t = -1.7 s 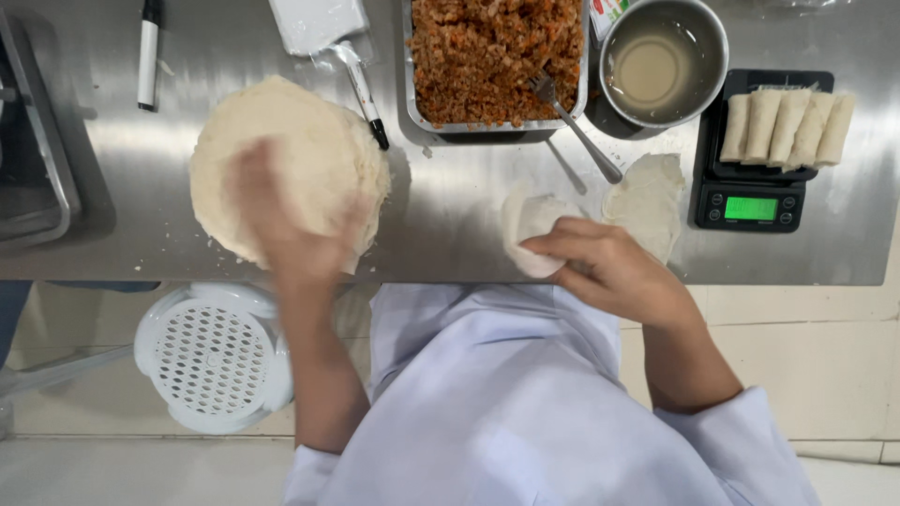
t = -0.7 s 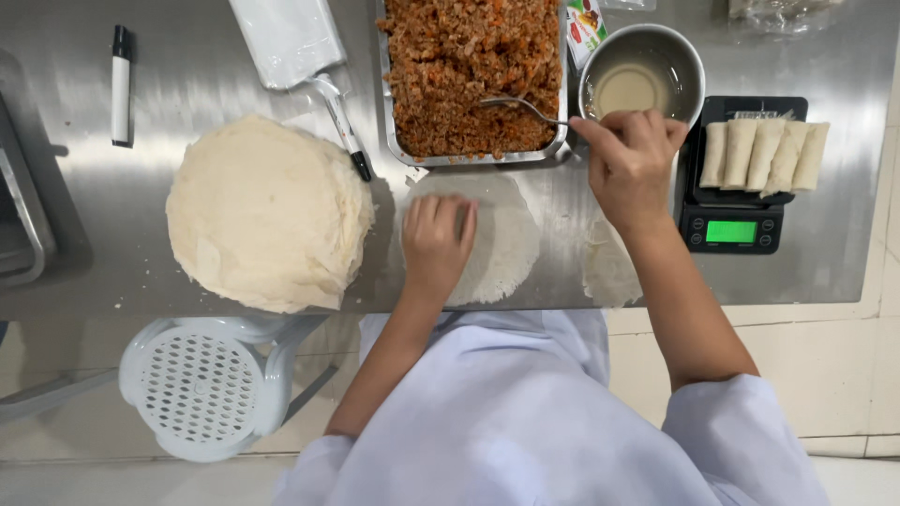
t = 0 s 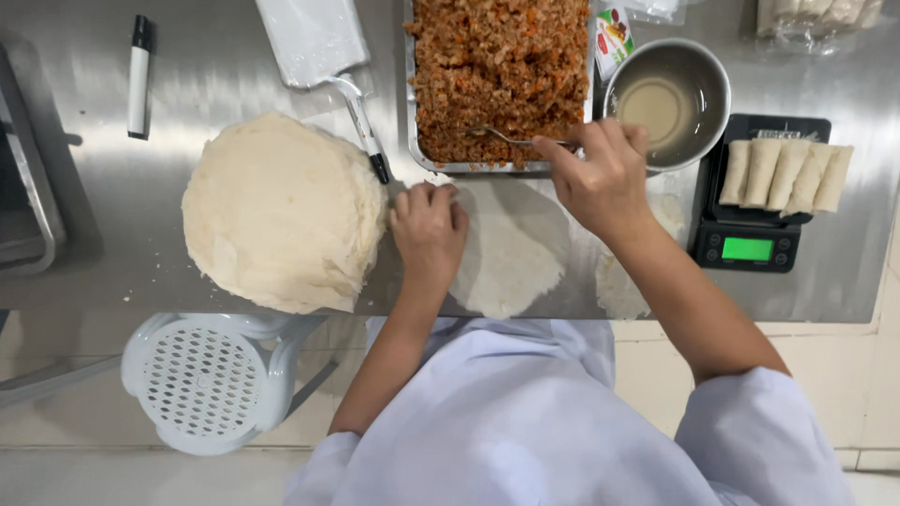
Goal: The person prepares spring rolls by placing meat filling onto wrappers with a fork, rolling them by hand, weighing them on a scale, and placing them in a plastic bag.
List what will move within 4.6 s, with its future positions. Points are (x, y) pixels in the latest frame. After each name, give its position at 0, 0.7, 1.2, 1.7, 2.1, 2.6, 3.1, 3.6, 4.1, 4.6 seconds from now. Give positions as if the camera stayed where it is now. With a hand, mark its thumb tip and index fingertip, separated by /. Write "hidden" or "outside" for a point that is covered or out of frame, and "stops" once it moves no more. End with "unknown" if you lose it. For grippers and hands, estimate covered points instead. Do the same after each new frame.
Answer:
metal fork: (534, 142) (537, 171) (537, 276) (533, 285) (568, 286) (580, 157) (587, 163) stops
thin spring roll wrapper: (495, 246) (488, 254) (488, 254) (488, 254) (488, 254) (491, 257) (486, 261) (487, 257) (472, 249) (480, 250)
left hand: (452, 211)/(452, 196) (478, 321)/(477, 315) (474, 318)/(479, 311) (474, 315)/(479, 305) (478, 316)/(483, 310) (475, 307)/(488, 301) (462, 309)/(461, 295) (495, 294)/(503, 283) (469, 294)/(468, 288) (478, 286)/(478, 278)
right hand: (560, 140)/(541, 148) (557, 182)/(547, 170) (568, 275)/(554, 276) (566, 289)/(553, 286) (603, 310)/(587, 297) (638, 183)/(597, 162) (478, 303)/(477, 298) (542, 289)/(547, 280) (469, 291)/(471, 286) (484, 277)/(489, 276)

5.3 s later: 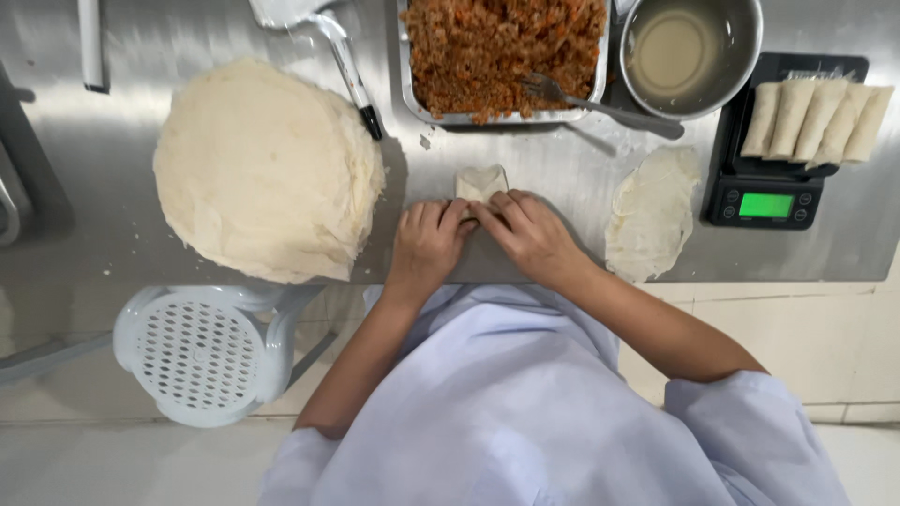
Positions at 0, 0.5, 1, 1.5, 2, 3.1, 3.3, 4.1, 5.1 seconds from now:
thin spring roll wrapper: (481, 191) (499, 213) (518, 229) (494, 221) (476, 221) (513, 247) (647, 219) (858, 126) (858, 126)
thin torn spring roll wrapper: hidden hidden hidden hidden hidden hidden (295, 177) (376, 215) (516, 249)
left hand: (472, 215)/(465, 200) (513, 217)/(518, 197) (533, 223)/(541, 213) (496, 215)/(506, 192) (457, 209)/(459, 187) (477, 239)/(479, 217) (356, 210)/(334, 192) (326, 259)/(326, 240) (526, 276)/(510, 275)
right hand: (480, 213)/(476, 202) (523, 241)/(512, 213) (675, 122)/(684, 123) (640, 193)/(640, 164) (495, 234)/(490, 226) (549, 257)/(529, 239) (679, 242)/(676, 210) (755, 144)/(774, 120) (527, 286)/(531, 259)

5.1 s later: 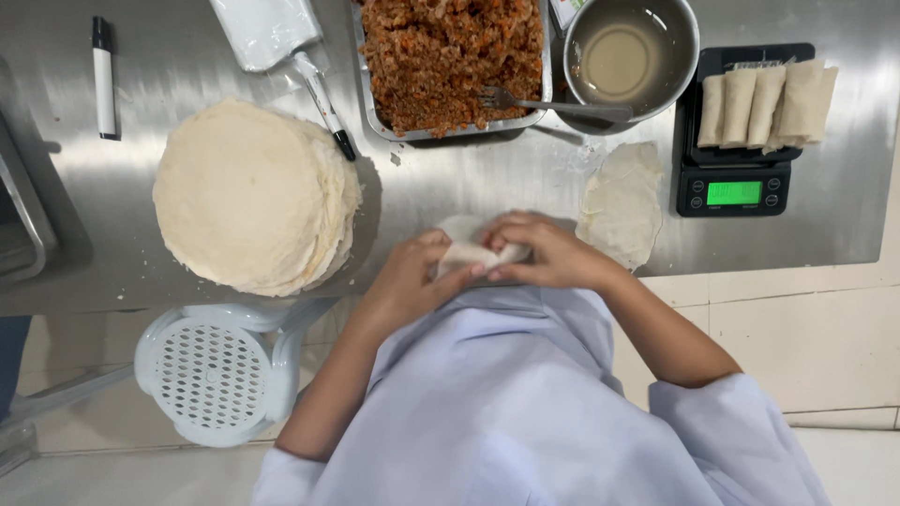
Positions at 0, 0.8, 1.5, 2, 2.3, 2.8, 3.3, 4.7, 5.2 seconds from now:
metal fork: (554, 105) (559, 93) (528, 100) (530, 113) (502, 106) (523, 214) (529, 235) (469, 111) (512, 209)
thin torn spring roll wrapper: (475, 247) (453, 228) (461, 217) stops
left hand: (483, 271)/(472, 272) (422, 168)/(418, 168) (481, 256)/(471, 245) (437, 131)/(425, 133) (410, 126)/(411, 118) (457, 253)/(435, 232) (451, 244)/(441, 239) (396, 135)/(383, 124) (437, 222)/(429, 214)
right hand: (488, 282)/(492, 256) (611, 88)/(596, 93) (580, 100)/(559, 99) (550, 111)/(537, 112) (532, 103)/(517, 93) (554, 219)/(539, 211) (568, 238)/(554, 234) (495, 112)/(483, 107) (545, 203)/(529, 201)

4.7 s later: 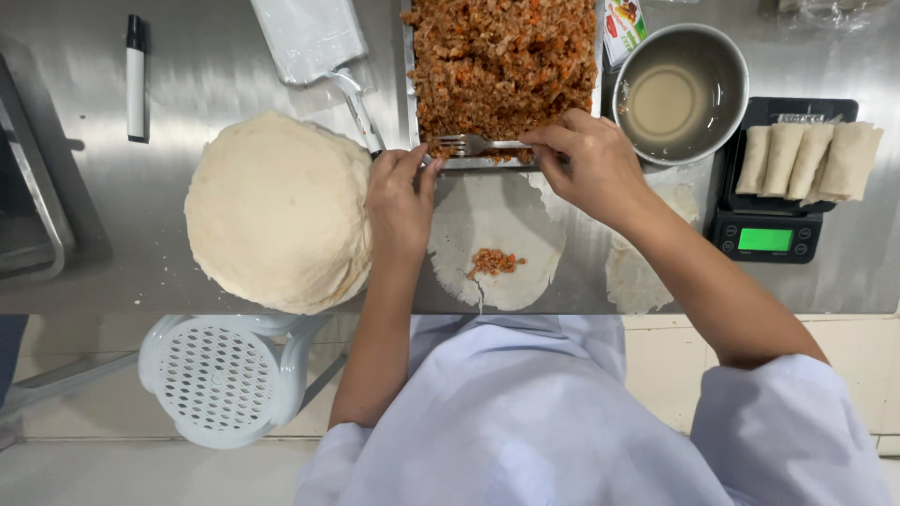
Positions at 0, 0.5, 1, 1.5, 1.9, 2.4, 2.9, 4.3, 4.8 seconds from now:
metal fork: (513, 143) (548, 244) (564, 251) (646, 161) (623, 145) stops
thin torn spring roll wrapper: (496, 242) (496, 242) (496, 242) (496, 242) (496, 242) (498, 243) (499, 244) (498, 222) (494, 222)
left hand: (438, 163)/(425, 151) (472, 252)/(465, 244) (453, 256)/(462, 245) (462, 224)/(465, 215) (447, 284)/(470, 264) (470, 298)/(466, 299) (473, 288)/(474, 285) (491, 241)/(487, 234) (474, 260)/(480, 239)
right hand: (542, 149)/(530, 143) (583, 241)/(568, 239) (602, 262)/(588, 256) (695, 183)/(673, 170) (570, 213)/(585, 213) (514, 311)/(519, 303) (506, 315)/(506, 308) (522, 238)/(529, 231) (496, 256)/(491, 249)

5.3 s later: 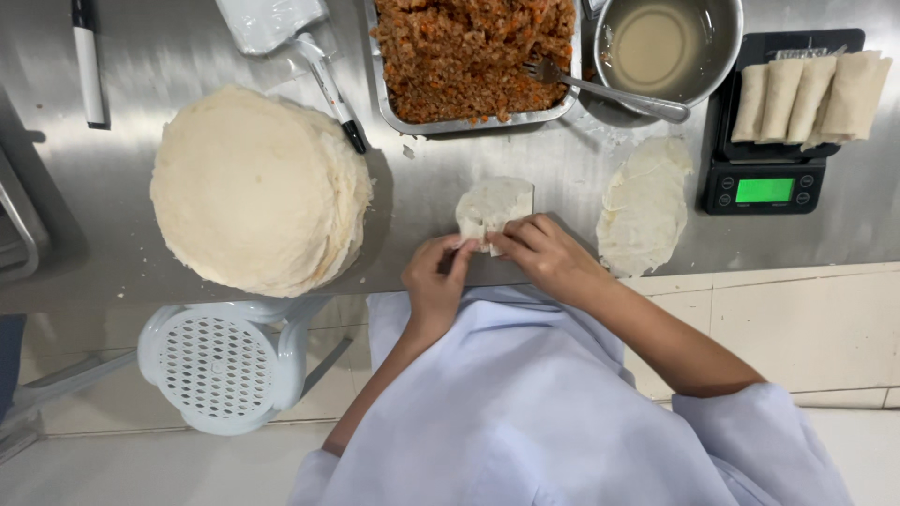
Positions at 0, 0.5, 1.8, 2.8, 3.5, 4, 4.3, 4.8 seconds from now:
thin torn spring roll wrapper: (494, 214) (505, 211) (493, 199) (507, 221) (487, 223) (486, 216) (491, 240) (594, 236)
left hand: (471, 241)/(466, 238) (501, 248)/(500, 237) (479, 219)/(470, 193) (513, 213)/(524, 191) (475, 236)/(478, 222) (483, 229)/(481, 207) (486, 261)/(490, 222) (598, 242)/(604, 218)
right hand: (500, 247)/(493, 239) (511, 241)/(506, 233) (502, 201)/(500, 188) (608, 194)/(594, 175) (501, 227)/(501, 224) (498, 220)/(499, 208) (507, 238)/(501, 224) (624, 257)/(623, 233)

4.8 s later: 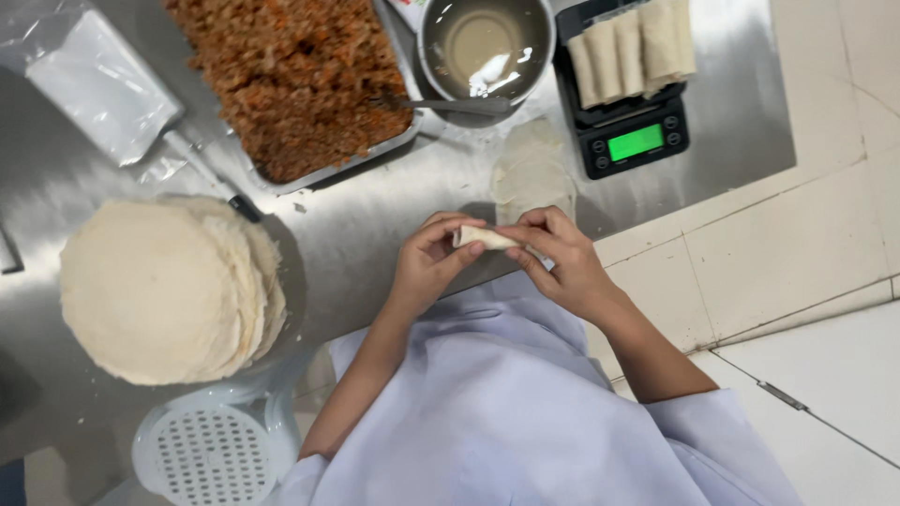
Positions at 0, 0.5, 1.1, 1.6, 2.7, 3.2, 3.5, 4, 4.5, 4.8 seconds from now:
metal fork: (439, 104) (439, 104) (439, 104) (439, 104) (427, 93) (343, 110) (353, 120) (354, 136) (413, 239) (420, 250)
thin torn spring roll wrapper: (485, 238) (644, 42) stops
thin spring roll wrapper: hidden (161, 287) (163, 289) (157, 287) (356, 254) (371, 244) (337, 252) stops
left hand: (482, 244)/(481, 221) (403, 232)/(402, 226) (234, 265)/(190, 275) (122, 312)/(131, 305) (298, 242)/(317, 230) (438, 275)/(419, 281) (332, 257)/(336, 239) (413, 303)/(394, 283) (402, 311)/(402, 303) (400, 308)/(400, 298)
right hand: (507, 251)/(497, 230) (656, 69)/(672, 69) (486, 241)/(490, 241) (462, 257)/(462, 252) (475, 103)/(463, 95) (390, 81)/(351, 104) (402, 99)/(361, 118) (374, 126)/(355, 129) (441, 223)/(423, 226) (451, 240)/(434, 245)

